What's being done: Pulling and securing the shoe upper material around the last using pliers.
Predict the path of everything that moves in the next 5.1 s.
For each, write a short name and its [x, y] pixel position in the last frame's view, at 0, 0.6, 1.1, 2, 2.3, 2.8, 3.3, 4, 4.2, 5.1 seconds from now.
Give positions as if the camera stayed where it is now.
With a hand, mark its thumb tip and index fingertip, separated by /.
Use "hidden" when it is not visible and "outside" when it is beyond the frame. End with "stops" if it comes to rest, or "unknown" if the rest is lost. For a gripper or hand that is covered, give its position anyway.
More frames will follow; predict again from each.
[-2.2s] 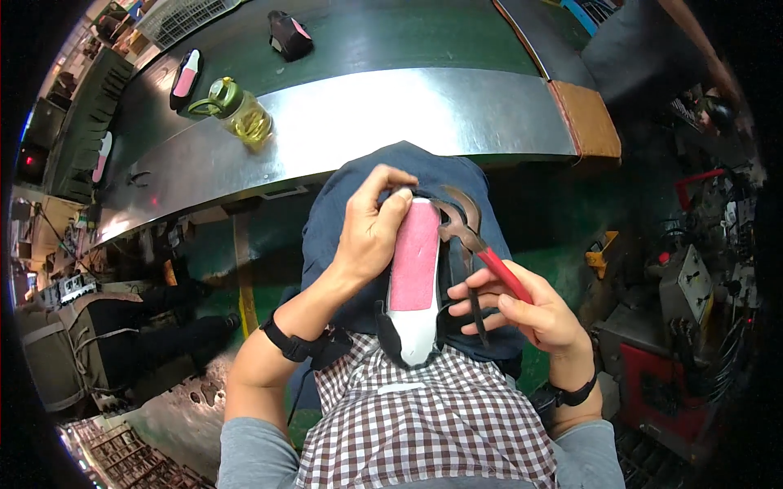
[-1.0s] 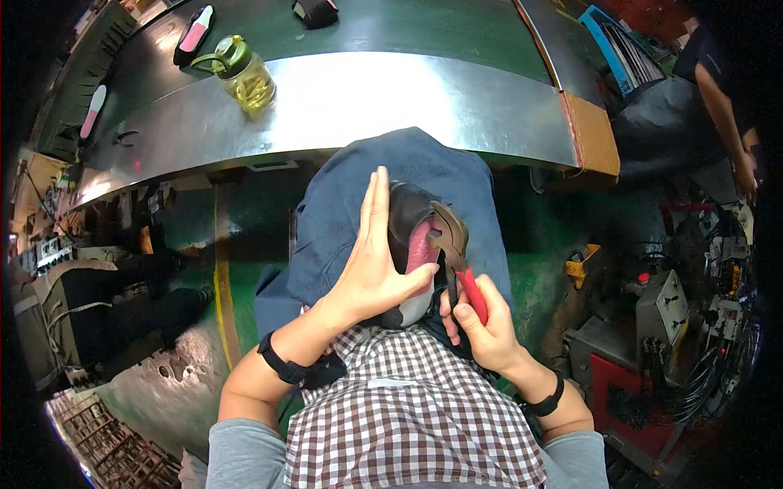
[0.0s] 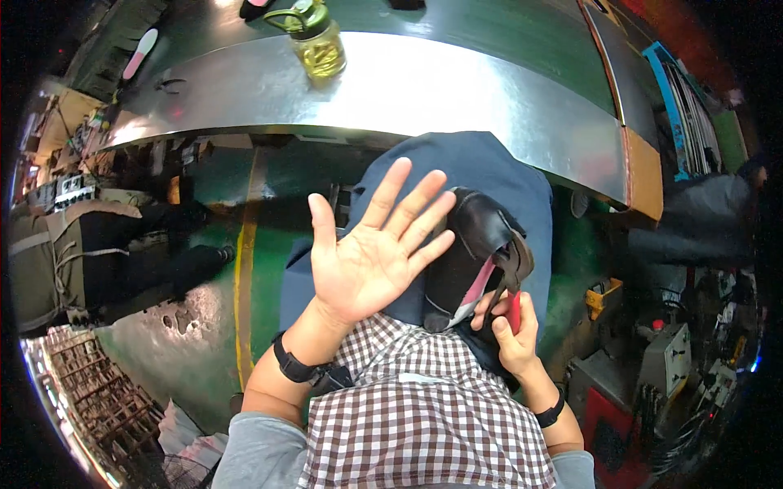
red-handled lasting pliers: [513, 281] [531, 280] [534, 367] [486, 248] [468, 211] [497, 211] [502, 258] [514, 271] [534, 263] [673, 158]
black shoe on last with pink and white insole: [471, 257] [469, 252] [495, 328] [398, 241] [428, 235] [438, 214] [442, 252] [453, 268] [465, 264] [641, 156]
left hand: [310, 194]/[405, 160] [489, 288]/[438, 176] [484, 343]/[451, 269] [403, 256]/[319, 194] [434, 293]/[370, 213] [404, 251]/[397, 216] [412, 291]/[413, 276] [427, 307]/[418, 316] [438, 310]/[425, 321] [472, 43]/[428, 14]
right hand: [496, 321]/[497, 311] [543, 335]/[519, 320] [490, 365]/[493, 339] [513, 232]/[507, 208] [458, 254]/[458, 213] [475, 260]/[487, 253] [476, 298]/[493, 287] [488, 311]/[505, 300] [511, 304]/[529, 295] [663, 164]/[670, 172]

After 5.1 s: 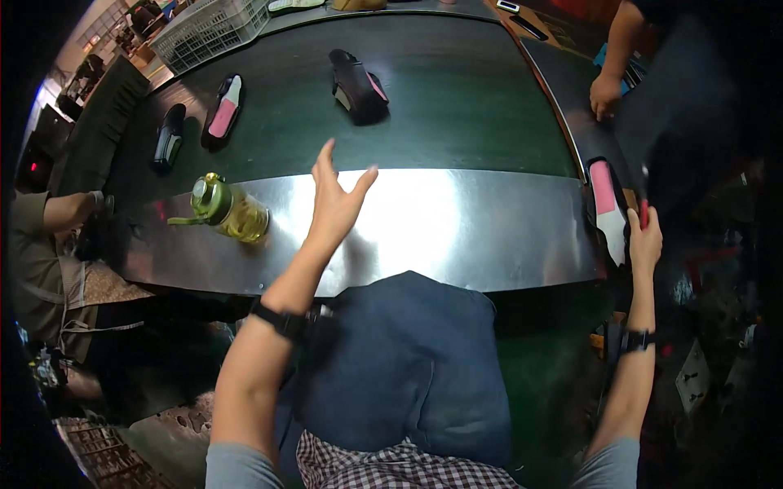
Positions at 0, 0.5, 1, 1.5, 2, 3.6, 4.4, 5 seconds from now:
red-handled lasting pliers: [645, 199] [542, 348] [565, 358] [467, 429] [441, 443] [463, 463] [455, 439] [450, 451]
black shoe on last with pink and white insole: [358, 88] [356, 81] [363, 210] [397, 420] [398, 428] [419, 439] [404, 416] [392, 428]
left hand: [377, 171]/[330, 143] [375, 92]/[326, 93] [260, 221]/[284, 200] [394, 417]/[408, 357] [384, 398]/[407, 374] [418, 466]/[336, 434] [403, 442]/[329, 396] [397, 460]/[321, 412]
right hand: [634, 213]/[644, 216] [513, 387]/[522, 360] [545, 387]/[541, 368] [471, 469]/[457, 434] [451, 483]/[435, 458] [442, 469]/[442, 453] [437, 454]/[441, 448] [445, 465]/[450, 461]

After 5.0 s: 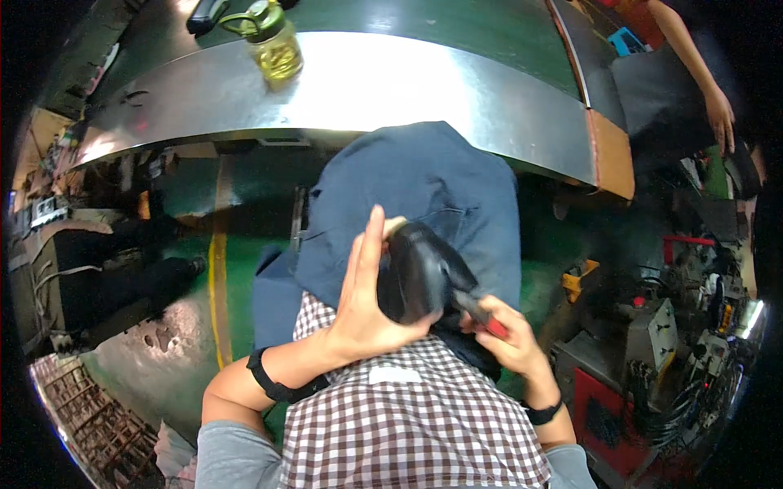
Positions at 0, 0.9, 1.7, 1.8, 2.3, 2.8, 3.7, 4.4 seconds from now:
red-handled lasting pliers: [478, 314] [506, 264] [445, 257] [443, 256] [433, 257] [557, 167] [637, 144] [571, 221]
black shoe on last with pink and white insole: [425, 274] [396, 273] [385, 274] [386, 273] [376, 275] [516, 225] [613, 128] [619, 136]
left hand: [432, 312]/[374, 209] [392, 300]/[348, 207] [377, 333]/[382, 310] [373, 331]/[379, 306] [385, 329]/[372, 294] [444, 288]/[433, 226] [361, 5]/outside outside
right hand: [473, 333]/[478, 327] [481, 302]/[486, 284] [444, 304]/[452, 286] [444, 305]/[452, 286] [434, 306]/[438, 282] [544, 232]/[560, 213] [629, 154]/[630, 159] [558, 233]/[561, 234]

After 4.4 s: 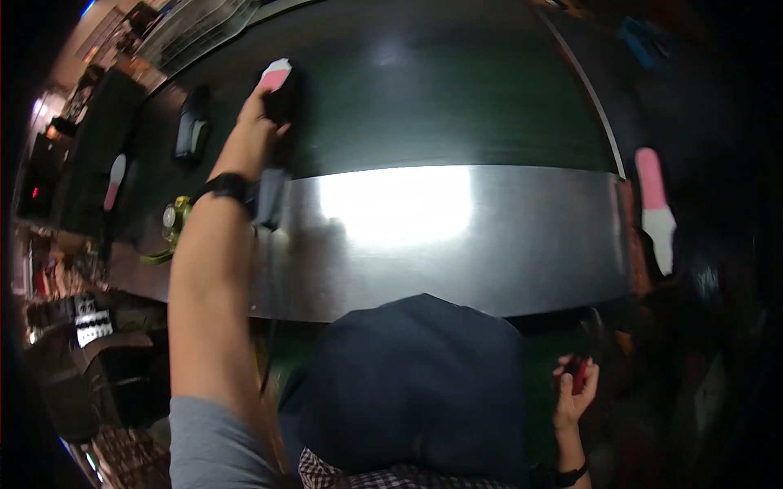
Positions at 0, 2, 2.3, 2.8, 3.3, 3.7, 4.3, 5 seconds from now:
red-handled lasting pliers: [585, 355] [447, 428] [446, 427] [449, 428] [437, 480] [419, 486] stops
black shoe on last with pink and white insole: [276, 93] [395, 443] [395, 442] [396, 442] [401, 424] [402, 434] [398, 431] [387, 424]
left hand: [293, 88]/[291, 96] [379, 461]/[372, 420] [376, 458]/[375, 422] [372, 454]/[363, 451] [377, 456]/[370, 461] [375, 455]/[367, 461] [374, 459]/[360, 463] [370, 455]/[366, 462]
right hand: [565, 374]/[572, 371] [428, 457]/[440, 442] [427, 457]/[440, 441] [432, 458]/[443, 442] outside outside outside outside

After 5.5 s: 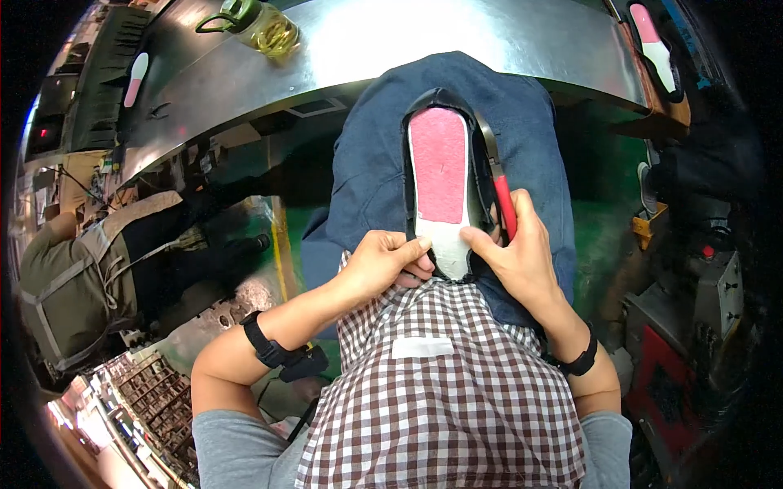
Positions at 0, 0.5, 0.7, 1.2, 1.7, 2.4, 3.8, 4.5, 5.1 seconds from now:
red-handled lasting pliers: [498, 177] [502, 190] [550, 188] [514, 184] [513, 190] [517, 201] [535, 208] [511, 182] [499, 160]
black shoe on last with pink and white insole: [440, 186] [441, 193] [455, 187] [454, 197] [454, 207] [455, 209] [454, 203] [450, 200] [447, 201]
left hand: [427, 236]/[425, 267] [423, 257]/[414, 275] [416, 208]/[398, 169] [450, 117]/[437, 102] [457, 129]/[441, 114] [452, 135]/[466, 117] [457, 118]/[458, 107] [448, 123]/[451, 108] [452, 116]/[449, 83]
right hand: [469, 230]/[502, 218] [482, 236]/[502, 218] [520, 240]/[526, 217] [534, 229]/[503, 203] [531, 234]/[507, 220] [530, 247]/[510, 227] [547, 296]/[511, 228] [532, 266]/[495, 220] [535, 198]/[500, 209]

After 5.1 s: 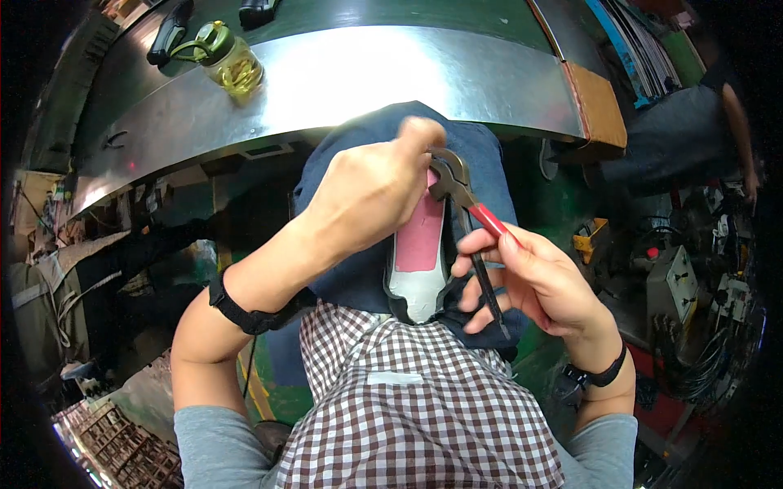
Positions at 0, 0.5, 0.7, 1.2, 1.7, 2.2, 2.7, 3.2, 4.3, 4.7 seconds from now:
red-handled lasting pliers: [467, 204] [464, 252] [463, 276] [497, 305] [489, 294] [480, 286] [490, 317] [480, 311] [399, 222] [397, 220]
black shoe on last with pink and white insole: [418, 242] [420, 237] [419, 235] [422, 253] [419, 238] [424, 237] [438, 268] [375, 266] [361, 270] [372, 270]
left hand: [424, 164]/[425, 135] [436, 244]/[381, 152] [433, 268]/[368, 167] [443, 289]/[355, 198] [433, 277]/[355, 180] [433, 277]/[357, 184] [443, 297]/[361, 209] [409, 304]/[344, 226] [303, 224]/[300, 211] [307, 243]/[319, 217]
right hand: [502, 235]/[467, 246] [450, 297]/[453, 288] [437, 309]/[446, 280] [502, 356]/[465, 335] [499, 346]/[465, 310] [478, 331]/[460, 323] [457, 346]/[469, 325] [488, 338]/[478, 338] [409, 263]/[413, 248] [408, 262]/[415, 247]

